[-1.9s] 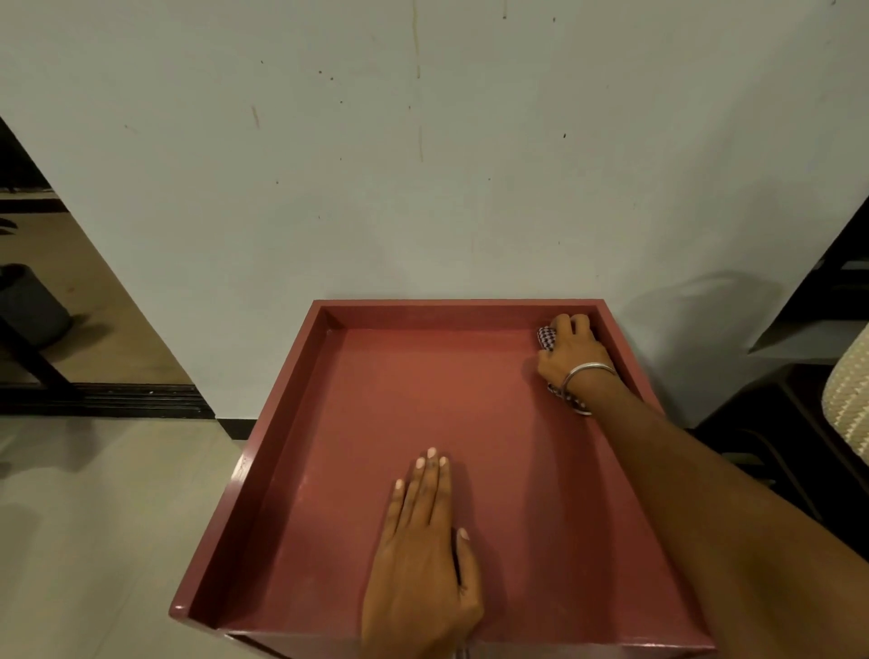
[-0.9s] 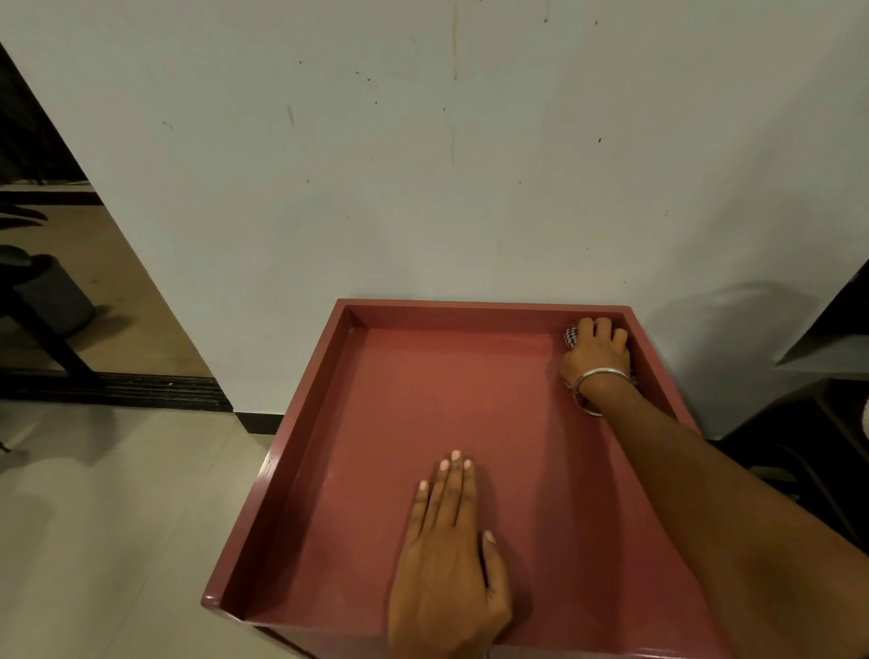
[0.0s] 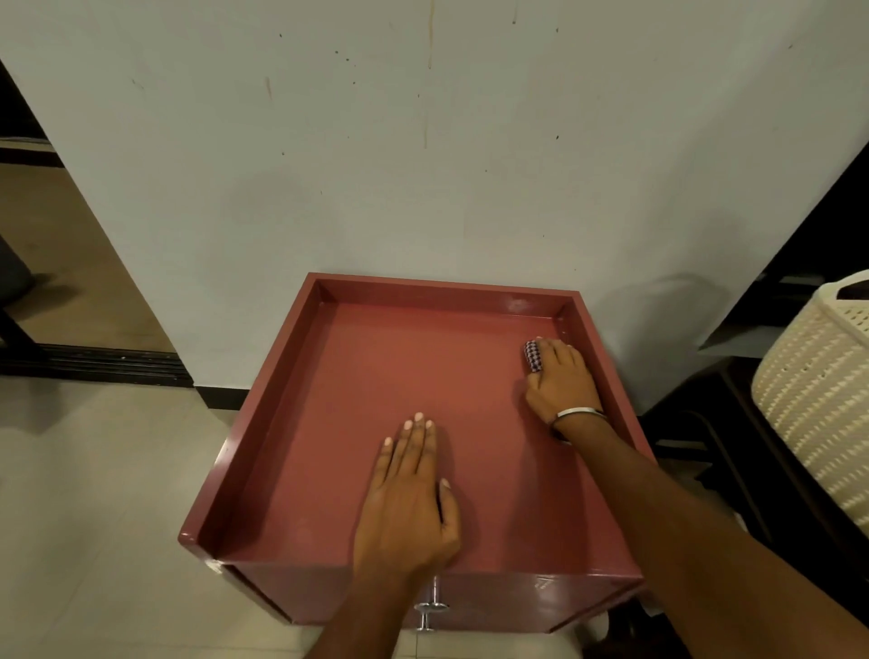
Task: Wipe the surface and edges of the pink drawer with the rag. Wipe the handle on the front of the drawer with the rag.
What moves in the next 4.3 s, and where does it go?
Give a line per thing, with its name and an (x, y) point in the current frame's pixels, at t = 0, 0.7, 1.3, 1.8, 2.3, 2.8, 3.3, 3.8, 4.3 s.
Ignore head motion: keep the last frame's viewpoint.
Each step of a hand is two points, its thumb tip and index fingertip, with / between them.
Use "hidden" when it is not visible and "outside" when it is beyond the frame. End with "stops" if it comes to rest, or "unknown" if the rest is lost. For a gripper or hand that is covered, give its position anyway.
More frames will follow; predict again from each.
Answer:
checkered rag: (538, 361) (557, 442) (567, 509) (540, 560) (463, 602) outside outside (428, 648) (421, 651)
left hand: (443, 483)/(429, 421) (440, 498)/(427, 437) (417, 558)/(405, 488) (441, 602)/(443, 526) (453, 614)/(461, 600) outside outside (416, 642)/(408, 633) (414, 624)/(404, 616)
right hand: (536, 379)/(540, 347) (550, 458)/(559, 414) (559, 530)/(565, 476) (536, 595)/(536, 524) (445, 652)/(441, 575) outside/(426, 626) outside/(435, 650) (437, 643)/(454, 612) (438, 624)/(455, 602)

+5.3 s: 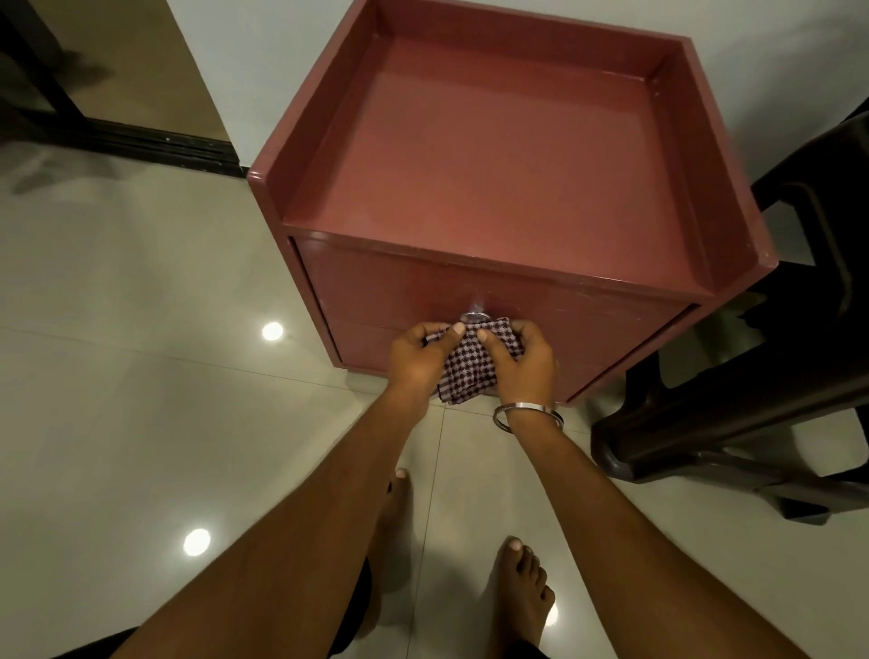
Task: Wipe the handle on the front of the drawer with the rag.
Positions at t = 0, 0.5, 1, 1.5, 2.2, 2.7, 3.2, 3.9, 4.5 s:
checkered rag: (470, 359) (458, 360) (467, 359) (462, 351) (462, 359) (462, 357) (468, 358) (454, 391) (456, 394)
left hand: (462, 325)/(457, 329) (447, 338)/(445, 330) (456, 337)/(452, 328) (452, 328)/(452, 317) (446, 336)/(448, 327) (451, 334)/(449, 324) (456, 328)/(456, 320) (437, 376)/(446, 359) (447, 392)/(441, 380)
right hand: (480, 329)/(496, 327) (466, 332)/(485, 337) (485, 339)/(497, 335) (485, 328)/(498, 328) (481, 337)/(504, 326) (482, 336)/(504, 331) (493, 334)/(505, 331) (481, 374)/(492, 365) (466, 398)/(475, 383)

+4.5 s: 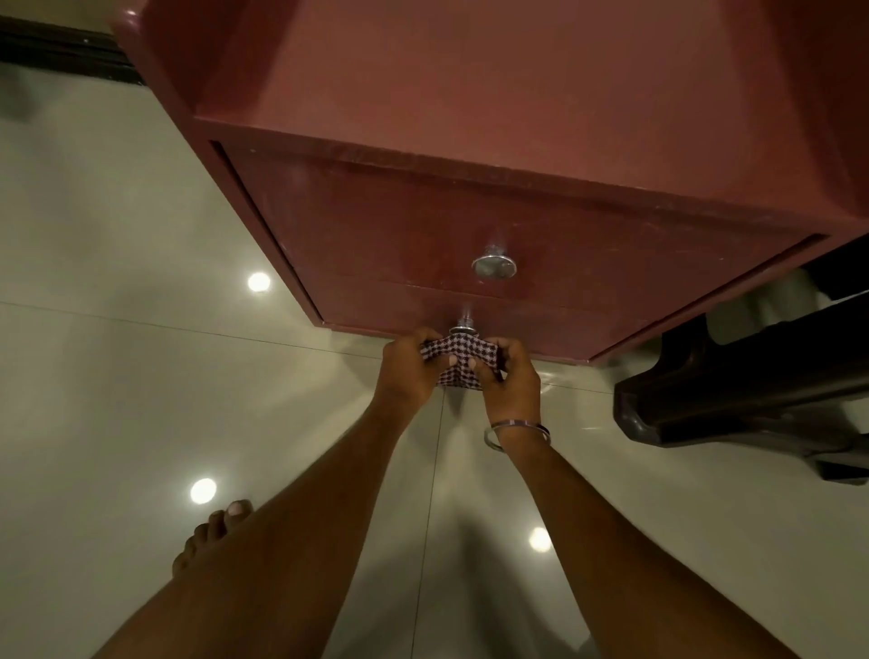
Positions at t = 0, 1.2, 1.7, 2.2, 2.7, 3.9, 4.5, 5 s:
checkered rag: (463, 359) (465, 353) (460, 352) (458, 354) (458, 356) (458, 356) (444, 352) (451, 358)
left hand: (451, 356)/(444, 342) (436, 342)/(447, 337) (445, 336)/(443, 327) (445, 323)/(444, 324) (442, 342)/(445, 331) (444, 336)/(444, 324) (434, 323)/(431, 319) (444, 334)/(441, 328)
right hand: (474, 363)/(485, 344) (470, 348)/(487, 338) (474, 335)/(486, 326) (470, 334)/(492, 328) (468, 344)/(490, 340) (470, 341)/(488, 333) (456, 323)/(468, 323) (468, 337)/(485, 335)

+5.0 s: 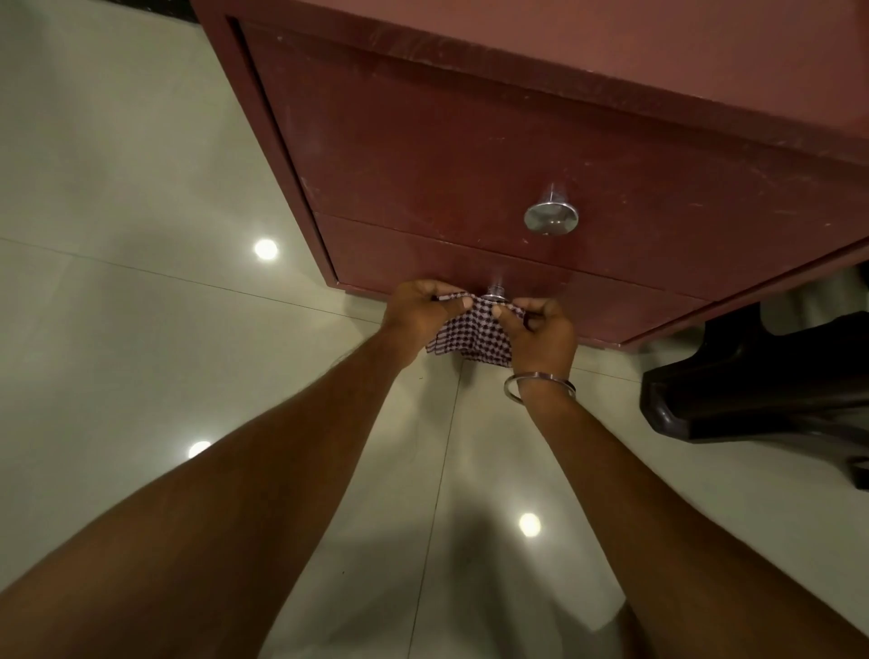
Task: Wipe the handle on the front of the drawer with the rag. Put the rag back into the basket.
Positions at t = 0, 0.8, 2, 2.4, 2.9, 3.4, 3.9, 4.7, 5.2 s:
checkered rag: (477, 329) (484, 325) (510, 314) (608, 220) hidden hidden hidden hidden outside
left hand: (472, 302)/(468, 296) (475, 303)/(468, 292) (496, 264)/(497, 249) (651, 74)/(581, 113) unknown
right hand: (498, 307)/(516, 306) (502, 315)/(521, 307) (550, 288)/(548, 285) (730, 91)/(687, 105) unknown

